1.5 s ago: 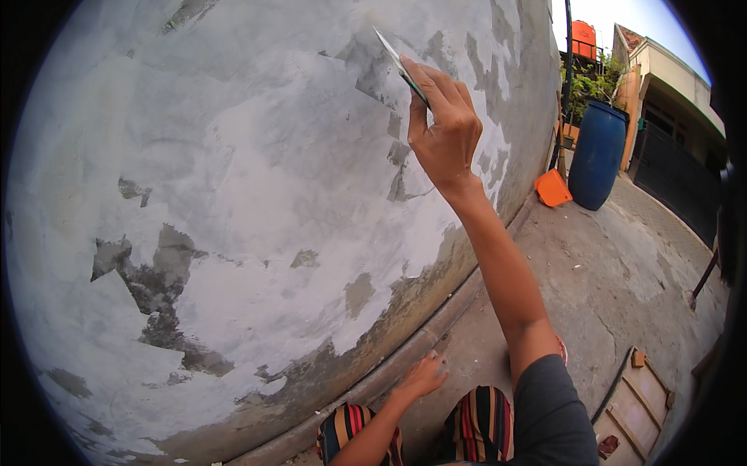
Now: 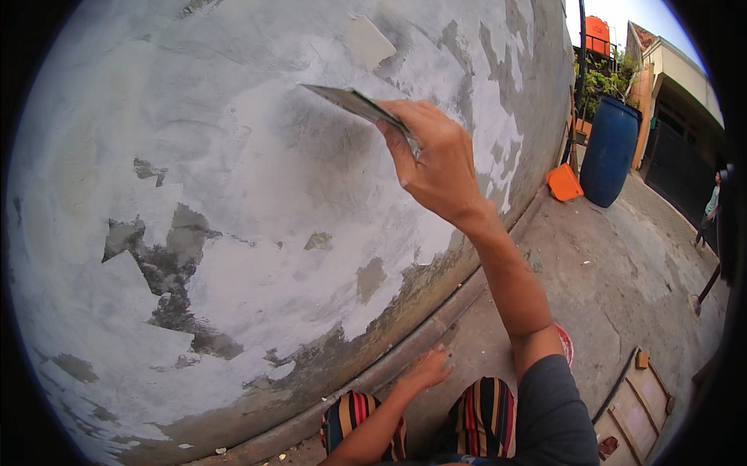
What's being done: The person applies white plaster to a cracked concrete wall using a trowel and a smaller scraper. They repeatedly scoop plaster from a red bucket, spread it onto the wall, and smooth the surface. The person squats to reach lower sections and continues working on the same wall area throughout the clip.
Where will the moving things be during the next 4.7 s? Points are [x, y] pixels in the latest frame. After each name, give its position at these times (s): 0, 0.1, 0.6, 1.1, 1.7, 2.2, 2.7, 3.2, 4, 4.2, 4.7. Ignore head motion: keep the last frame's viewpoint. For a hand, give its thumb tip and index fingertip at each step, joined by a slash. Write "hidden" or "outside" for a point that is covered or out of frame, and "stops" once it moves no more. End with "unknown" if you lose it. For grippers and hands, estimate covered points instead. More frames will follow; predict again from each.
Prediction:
wide rectangular metal trowel blade: [356, 106] [437, 31] [390, 101] [379, 110] [450, 27] [377, 82] [399, 42] [448, 31] [397, 51] [369, 100] [455, 60]
right hand: [384, 127]/[373, 100] [446, 51]/[447, 40] [435, 110]/[412, 86] [399, 143]/[380, 108] [469, 47]/[464, 29] [416, 112]/[390, 85] [414, 83]/[407, 47] [468, 45]/[469, 32] [419, 91]/[411, 57] [395, 140]/[375, 106] [461, 70]/[461, 72]

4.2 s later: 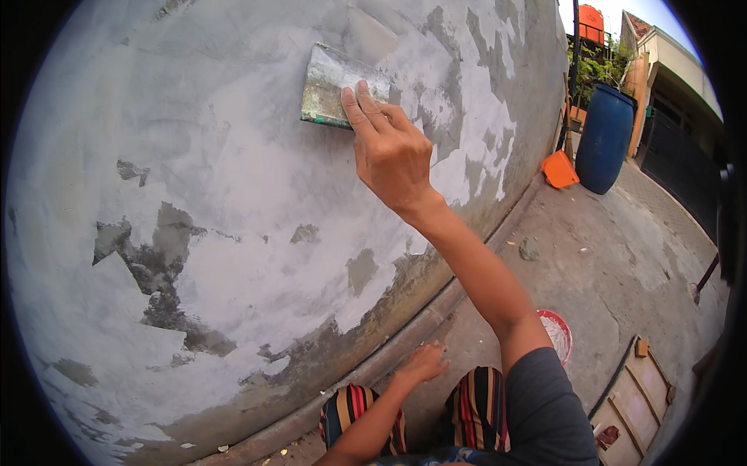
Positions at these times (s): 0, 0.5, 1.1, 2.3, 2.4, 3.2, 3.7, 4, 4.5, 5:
wide rectangular metal trowel blade: [341, 90] [430, 45] [300, 66] [426, 10] [414, 12] [403, 36] [454, 109] [393, 155] [443, 118] [450, 102]
right hand: [370, 129]/[346, 95] [436, 55]/[437, 57] [337, 91]/[321, 61] [441, 19]/[442, 9] [426, 26]/[426, 10] [418, 51]/[417, 35] [461, 127]/[466, 116] [406, 185]/[402, 162] [451, 139]/[454, 126] [455, 130]/[462, 109]

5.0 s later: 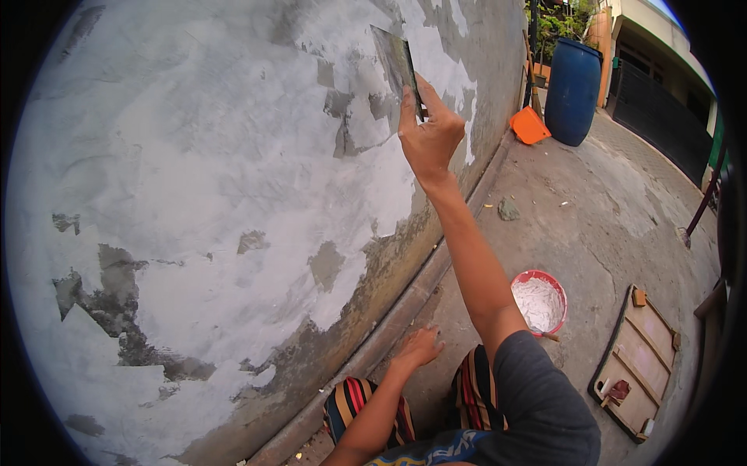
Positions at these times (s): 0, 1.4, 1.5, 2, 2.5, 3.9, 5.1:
wide rectangular metal trowel blade: [396, 68] [340, 83] [309, 109] [389, 80] [385, 79] [349, 110] [318, 175]
right hand: [406, 97]/[411, 73] [355, 122]/[348, 93] [329, 150]/[316, 120] [403, 102]/[407, 87] [403, 109]/[407, 89] [378, 144]/[366, 117] [358, 201]/[344, 173]

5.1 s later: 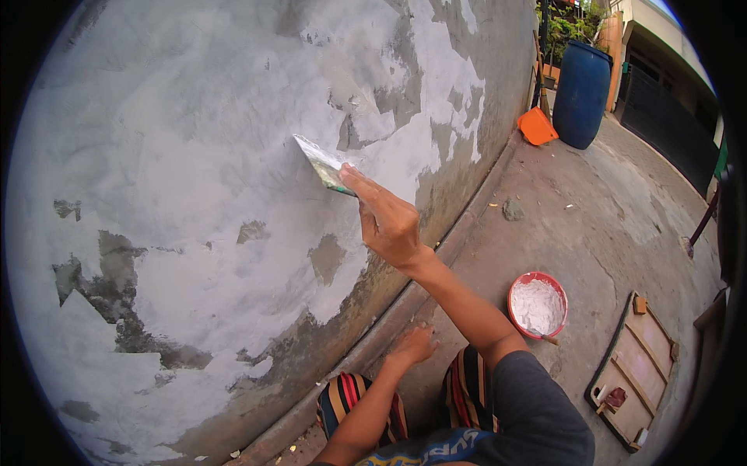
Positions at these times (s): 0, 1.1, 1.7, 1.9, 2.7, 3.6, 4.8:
wide rectangular metal trowel blade: [326, 165] [390, 95] [374, 92] [338, 144] [404, 117] [325, 162] [440, 289]
left hand: [436, 343]/[430, 329] [439, 344]/[431, 332] [440, 344]/[432, 331] [436, 344]/[428, 331] [437, 343]/[431, 330] [439, 344]/[432, 331] [441, 299]/[434, 292]
right hand: [365, 193]/[351, 164] [400, 137]/[401, 104] [392, 132]/[388, 105] [372, 169]/[358, 149] [404, 146]/[409, 126] [360, 186]/[349, 167] [500, 330]/[500, 342]

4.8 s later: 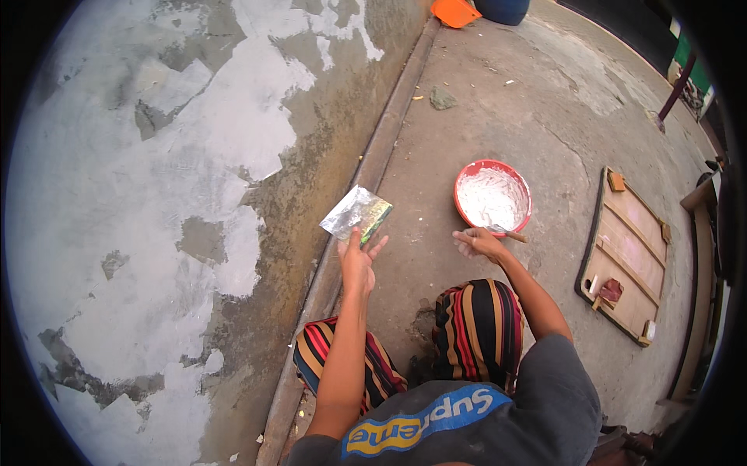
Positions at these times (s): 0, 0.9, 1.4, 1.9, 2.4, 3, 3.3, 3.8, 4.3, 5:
wide rectangular metal trowel blade: [356, 216] [399, 223] [432, 236] [432, 239] [428, 232] [433, 231] [444, 242] [427, 230] [427, 234] [421, 231]
small wooden-handled scraper: [505, 232] [505, 232] [502, 264] [512, 256] [499, 246] [496, 241] [491, 232] [497, 237] [492, 228] [494, 240]
left hand: [358, 228]/[353, 220] [382, 224]/[383, 216] [434, 244]/[426, 234] [436, 246]/[429, 237] [433, 242]/[424, 238] [439, 244]/[431, 234] [447, 253]/[442, 245] [434, 240]/[423, 229] [433, 242]/[425, 237] [427, 240]/[420, 237]
right hand: [450, 238]/[455, 249] [485, 265]/[484, 265] [506, 273]/[509, 259] [518, 264]/[516, 260] [502, 265]/[497, 256] [493, 262]/[489, 253] [486, 252]/[483, 240] [495, 260]/[491, 251] [490, 251]/[486, 242] [490, 261]/[486, 253]

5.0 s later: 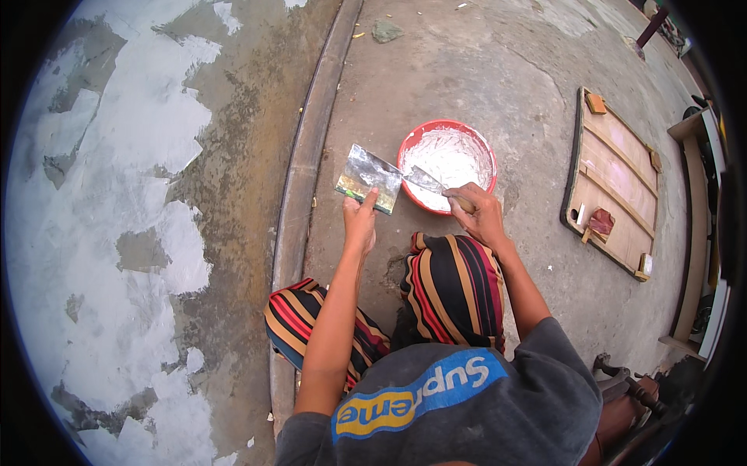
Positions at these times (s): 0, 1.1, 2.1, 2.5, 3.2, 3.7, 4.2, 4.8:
wide rectangular metal trowel blade: [369, 179] [372, 181] [408, 189] [400, 188] [405, 186] [400, 186] [392, 189] [388, 169]
small wooden-handled scraper: [435, 186] [443, 191] [449, 184] [465, 190] [440, 195] [443, 180] [432, 156] [431, 159]
left hand: [377, 188]/[370, 186] [377, 187]/[368, 178] [397, 183]/[409, 181] [392, 183]/[403, 181] [396, 183]/[406, 181] [393, 181]/[404, 180] [385, 179]/[397, 176] [374, 179]/[393, 169]
right hand: [453, 202]/[447, 193] [459, 195]/[448, 194] [462, 201]/[457, 188] [480, 200]/[468, 203] [456, 196]/[448, 207] [460, 185]/[450, 198] [447, 181]/[438, 166] [447, 172]/[440, 166]

